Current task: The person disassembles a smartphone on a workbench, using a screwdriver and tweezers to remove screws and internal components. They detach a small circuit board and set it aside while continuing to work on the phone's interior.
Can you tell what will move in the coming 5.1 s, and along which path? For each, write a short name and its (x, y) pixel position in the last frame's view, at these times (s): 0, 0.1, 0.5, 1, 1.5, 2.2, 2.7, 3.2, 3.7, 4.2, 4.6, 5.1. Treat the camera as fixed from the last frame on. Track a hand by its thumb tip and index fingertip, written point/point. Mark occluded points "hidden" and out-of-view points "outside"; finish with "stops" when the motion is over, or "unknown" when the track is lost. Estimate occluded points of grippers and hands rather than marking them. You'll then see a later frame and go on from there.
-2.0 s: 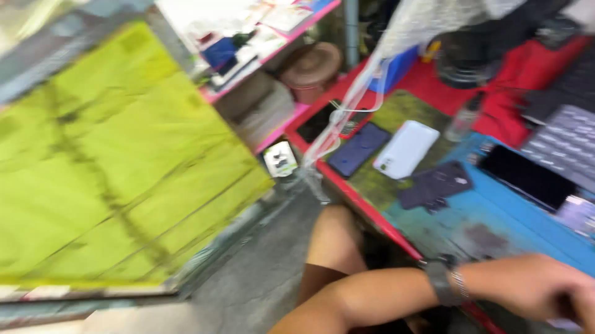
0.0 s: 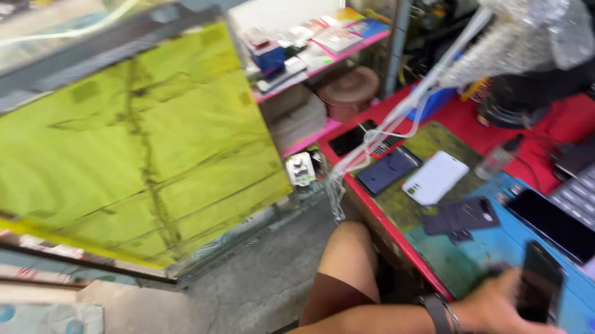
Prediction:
opened smartphone body with battery: (539, 283) (533, 278) (471, 233) (517, 270) (535, 279) (519, 266) (538, 298) (583, 318) outside outside outside outside
black phone midframe: (539, 283) (540, 273) (507, 235) (570, 267) outside outside outside outside stops
silver precision screwdriver: hidden hidden (549, 303) outside outside stops
small gold shield cover: hidden hidden hidden hidden hidden (550, 254) (582, 298) outside outside outside outside outside
left hand: (554, 329)/(540, 288) (557, 330)/(543, 290) (500, 271)/(475, 216) (535, 313)/(526, 257) (543, 314)/(540, 285) (510, 267)/(539, 278) (522, 289)/(551, 300) (566, 319)/outside outside outside outside outside

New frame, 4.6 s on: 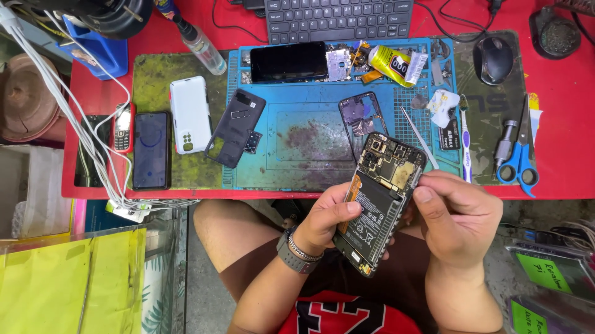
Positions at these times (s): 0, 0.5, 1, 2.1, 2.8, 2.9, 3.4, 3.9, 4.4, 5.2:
opened smartphone body with battery: (378, 202) (379, 208) (380, 203) (374, 171) (372, 173) (372, 173) (373, 178) (371, 181) (364, 195) (367, 209)
small gold shield cover: (403, 174) (400, 175) (403, 171) (384, 172) (379, 172) (379, 172) (378, 170) (378, 168) (372, 160) (364, 168)
left hand: (360, 208)/(384, 198) (361, 209)/(386, 206) (362, 205)/(382, 197) (382, 180)/(384, 173) (377, 183)/(377, 179) (377, 183)/(377, 180) (373, 182)/(373, 180) (372, 177)/(374, 176) (358, 167)/(362, 168) (347, 169)/(348, 174)
right hand: (421, 188)/(419, 185) (416, 193)/(418, 184) (416, 194)/(420, 179) (383, 191)/(376, 197) (379, 193)/(374, 198) (380, 192)/(374, 198) (377, 188)/(374, 192) (372, 193)/(375, 191) (369, 197)/(367, 185) (372, 206)/(370, 186)

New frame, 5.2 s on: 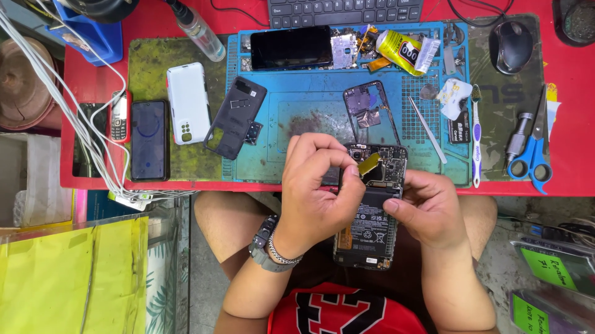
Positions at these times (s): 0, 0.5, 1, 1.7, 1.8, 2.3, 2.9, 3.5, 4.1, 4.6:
opened smartphone body with battery: (371, 206) (374, 210) (375, 211) (377, 218) (378, 219) (378, 180) (375, 170) stops
small gold shield cover: (369, 164) (372, 167) (373, 168) (373, 171) (373, 171) (350, 126) hidden hidden hidden hidden
left hand: (351, 165)/(352, 171) (355, 169)/(356, 175) (353, 167)/(355, 175) (353, 171)/(355, 179) (354, 172)/(355, 178) (335, 132)/(335, 137) (356, 51)/(349, 57) (350, 116)/(350, 128) (365, 166)/(365, 156) (363, 174)/(358, 168)
right hand: (376, 202)/(375, 181) (382, 207)/(379, 184) (382, 209)/(380, 186) (384, 214)/(378, 190) (387, 213)/(379, 190) (388, 176)/(385, 160) (386, 165)/(392, 166) (389, 166)/(388, 153) (383, 169)/(381, 153) (384, 158)/(387, 156)

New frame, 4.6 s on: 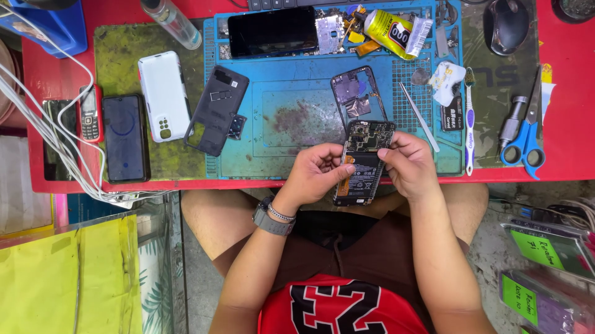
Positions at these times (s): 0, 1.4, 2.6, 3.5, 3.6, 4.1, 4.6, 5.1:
left hand: (354, 167)/(348, 161) (349, 162)/(341, 158) (341, 164)/(334, 160) (347, 167)/(341, 162) (347, 166)/(341, 162) (352, 176)/(342, 170) (348, 173)/(340, 168) (348, 172)/(340, 168)
right hand: (375, 149)/(378, 147) (369, 146)/(366, 130) (366, 171)/(356, 132) (362, 151)/(363, 135) (359, 150)/(359, 132) (368, 157)/(366, 144) (356, 160)/(357, 138) (356, 160)/(359, 138)

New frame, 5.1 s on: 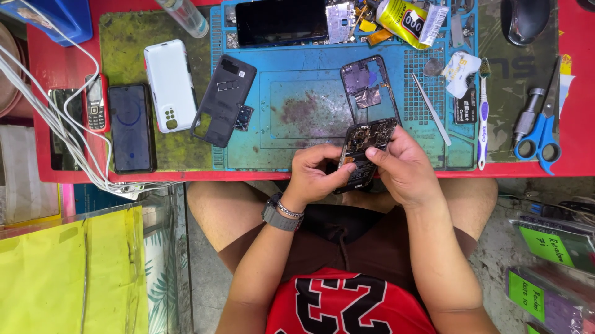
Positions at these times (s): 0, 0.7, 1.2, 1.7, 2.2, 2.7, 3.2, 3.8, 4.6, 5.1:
opened smartphone body with battery: (363, 155) (364, 157) (362, 157) (358, 157) (358, 156) (357, 156) (333, 131) (342, 123) (339, 122) (335, 110)
black phone midframe: (370, 95) (370, 95) (370, 95) (370, 95) (370, 95) (370, 95) (369, 102) (405, 96) stops
left hand: (357, 164)/(349, 159) (358, 168)/(351, 160) (354, 164)/(347, 159) (348, 163)/(341, 154) (347, 161)/(340, 152) (346, 159)/(339, 149) (318, 135)/(313, 128) (331, 117)/(327, 111) (353, 173)/(344, 137) (338, 157)/(337, 139)
right hand: (366, 152)/(369, 129) (371, 154)/(371, 132) (372, 153)/(369, 130) (365, 155)/(362, 131) (365, 154)/(360, 127) (365, 152)/(361, 126) (364, 141)/(389, 107) (397, 132)/(419, 114) (464, 129)/(472, 111) (529, 125)/(538, 122)

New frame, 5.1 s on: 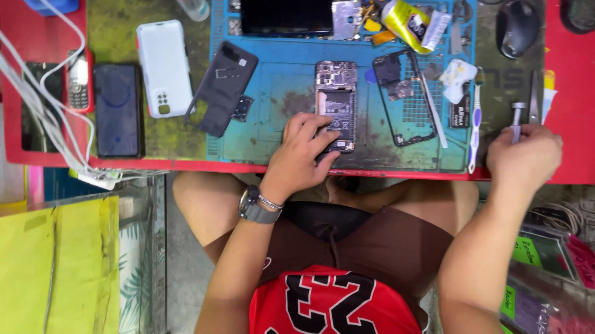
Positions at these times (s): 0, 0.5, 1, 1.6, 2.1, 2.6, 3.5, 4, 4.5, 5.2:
silver precision screwdriver: (516, 125) (395, 138) (391, 130) stops
small black speaker module board: hidden hidden hidden hidden hidden (306, 147) (215, 148) (222, 113) stops
left hand: (337, 153)/(337, 134) (333, 155)/(334, 137) (349, 148)/(340, 148) (349, 149)/(341, 147) (347, 155)/(342, 144) (302, 150)/(300, 144) (220, 142)/(227, 142) (234, 132)/(224, 133) (336, 144)/(335, 145) (341, 143)/(339, 147)
right hand: (512, 133)/(520, 131) (382, 144)/(429, 119) (383, 132)/(421, 111) (379, 134)/(416, 110) (379, 133)/(416, 110) (379, 132)/(416, 108) (380, 134)/(412, 112) (380, 133)/(418, 111) stops

